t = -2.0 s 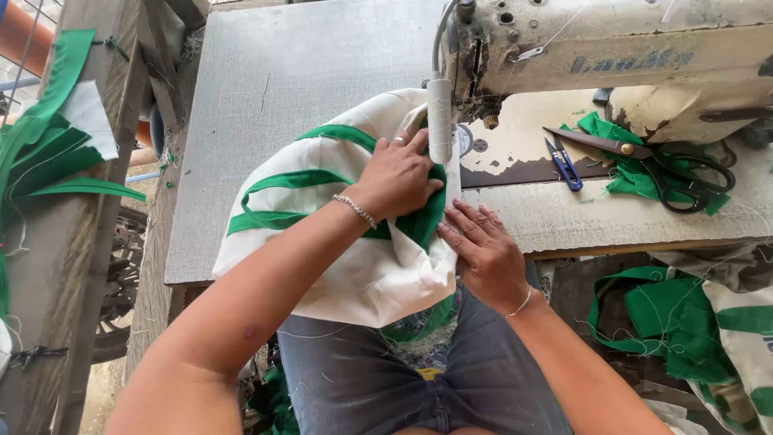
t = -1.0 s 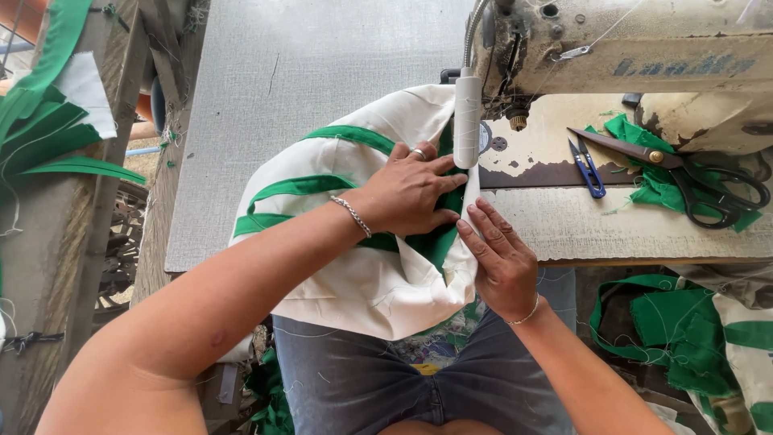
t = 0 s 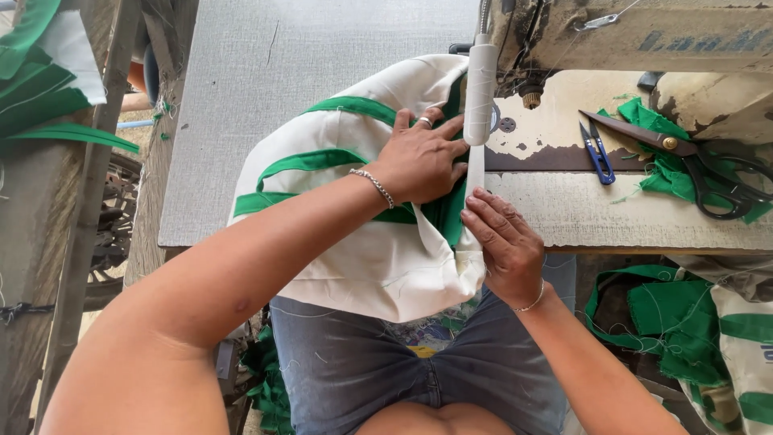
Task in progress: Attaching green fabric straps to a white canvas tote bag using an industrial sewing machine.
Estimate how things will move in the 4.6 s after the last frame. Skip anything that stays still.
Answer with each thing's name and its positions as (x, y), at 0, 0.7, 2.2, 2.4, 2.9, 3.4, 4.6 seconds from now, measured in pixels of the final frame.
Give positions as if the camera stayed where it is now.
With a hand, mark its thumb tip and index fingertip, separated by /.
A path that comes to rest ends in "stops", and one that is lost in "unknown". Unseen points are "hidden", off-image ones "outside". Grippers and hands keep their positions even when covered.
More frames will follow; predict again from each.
white canvas tote bag with green straps: (362, 187) (361, 188) (383, 196) (379, 196) (387, 189) (385, 194) (386, 197)
left hand: (465, 168)/(467, 149) (466, 184)/(468, 150) (448, 127)/(454, 118) (459, 102)/(444, 77) (443, 104)/(422, 92) (444, 163)/(456, 132) (441, 119)/(446, 121)

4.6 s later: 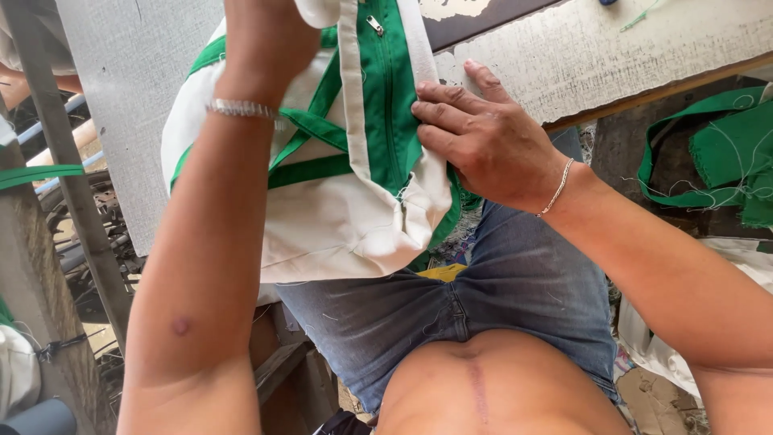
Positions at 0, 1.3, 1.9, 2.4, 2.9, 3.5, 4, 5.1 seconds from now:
white canvas tote bag with green straps: (314, 135) (307, 129) (290, 132) (313, 135) (318, 116) (293, 98) (274, 83) (276, 110)
left hand: (341, 1)/(349, 2) (371, 17)/outside (414, 123)/(403, 45) (429, 118)/(409, 52) (418, 84)/(398, 21) (390, 91)/(391, 32) (295, 167)/(313, 130) (403, 184)/(415, 152)
right hand: (435, 136)/(423, 133) (428, 141)/(419, 133) (429, 137)/(407, 130) (436, 137)/(422, 130) (427, 121)/(416, 103) (423, 110)/(402, 85) (415, 208)/(401, 167) (417, 196)/(422, 177)

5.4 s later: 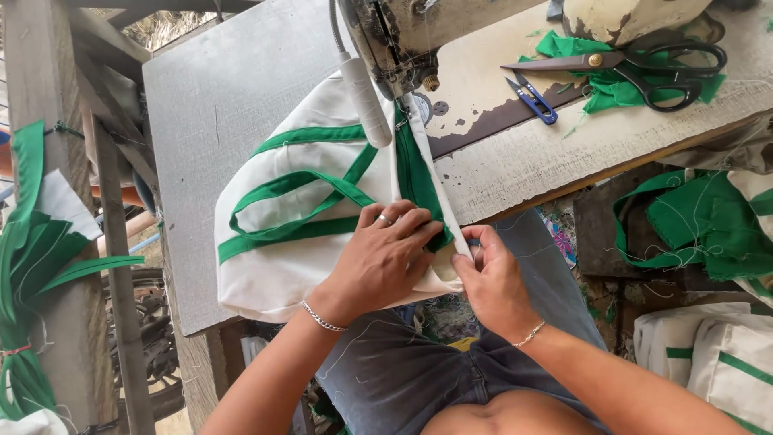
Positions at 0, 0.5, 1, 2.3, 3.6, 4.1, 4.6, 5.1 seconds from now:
white canvas tote bag with green straps: (341, 203) (330, 202) (331, 202) (331, 199) (323, 196) (330, 198) (333, 200) (341, 207)
left hand: (431, 257)/(440, 232) (420, 271)/(437, 260) (459, 296)/(466, 299) (408, 276)/(381, 279) (403, 281)/(398, 307) (393, 280)/(394, 299) (450, 302)/(445, 261) (460, 299)/(443, 247)
right hand: (459, 257)/(456, 239) (451, 265)/(444, 241) (452, 274)/(465, 264) (431, 274)/(436, 267) (423, 283)/(412, 285) (419, 278)/(422, 274) (441, 283)/(427, 282) (455, 287)/(442, 280)

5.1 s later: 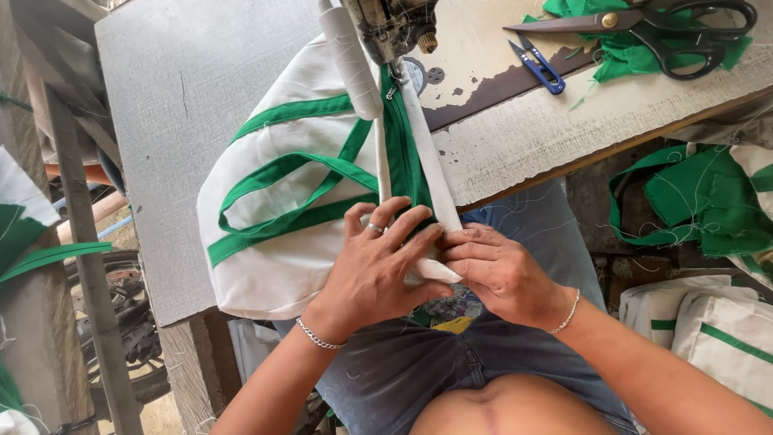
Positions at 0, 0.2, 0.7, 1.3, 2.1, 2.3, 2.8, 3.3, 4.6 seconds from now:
white canvas tote bag with green straps: (326, 187) (330, 184) (330, 181) (328, 184) (334, 184) (334, 183) (340, 182) (330, 188) (345, 187)
left hand: (457, 288)/(439, 231) (460, 290)/(443, 237) (417, 254)/(423, 254) (416, 260)/(443, 248) (404, 232)/(429, 219) (417, 230)/(430, 221) (448, 266)/(441, 228) (424, 266)/(448, 242) (441, 266)/(448, 240)
right hand: (451, 273)/(437, 266) (454, 275)/(442, 270) (467, 276)/(457, 269) (466, 275)/(455, 268) (458, 274)/(451, 270) (454, 273)/(443, 272) (468, 273)/(450, 271) (462, 278)/(448, 265) (470, 269)/(450, 256)

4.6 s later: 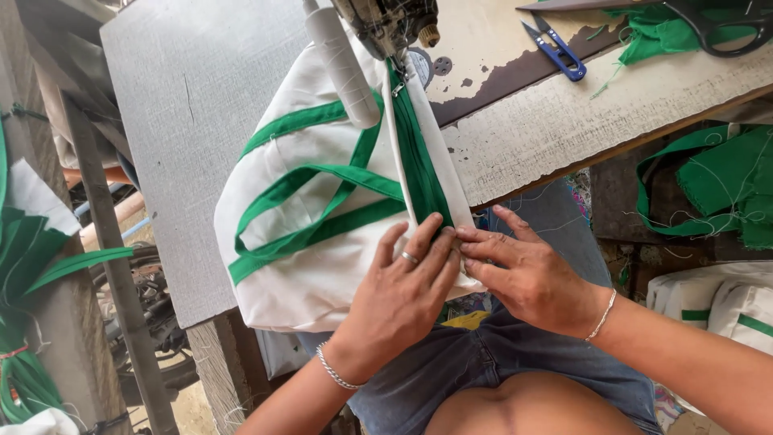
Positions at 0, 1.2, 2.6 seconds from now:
white canvas tote bag with green straps: (345, 193) (347, 187) (294, 86)
left hand: (447, 274)/(455, 245) (444, 242)/(453, 222) (411, 151)/(401, 108)
right hand: (479, 275)/(458, 261) (476, 262)/(469, 261) (428, 131)/(417, 130)

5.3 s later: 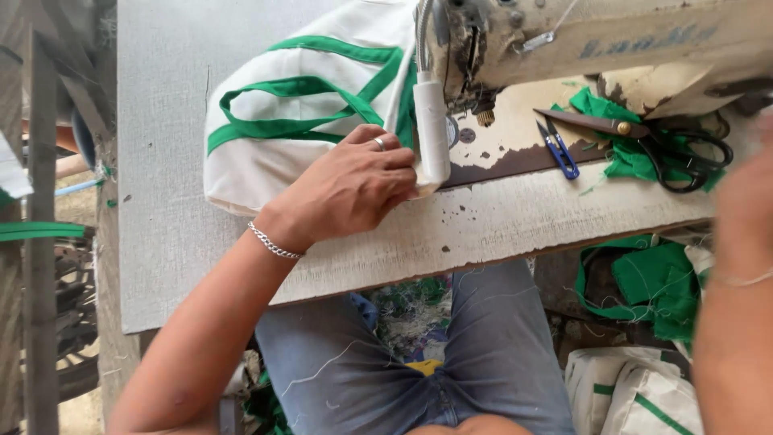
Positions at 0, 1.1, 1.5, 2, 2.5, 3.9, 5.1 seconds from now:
white canvas tote bag with green straps: (324, 106) (339, 168) (331, 167) (333, 172) (336, 170) (332, 168) (322, 185)
left hand: (414, 193)/(398, 195) (435, 211)/(420, 202) (442, 217)/(440, 186) (439, 216)/(446, 183) (436, 192)/(439, 169) (452, 164)/(436, 150) (434, 271)/(437, 261)

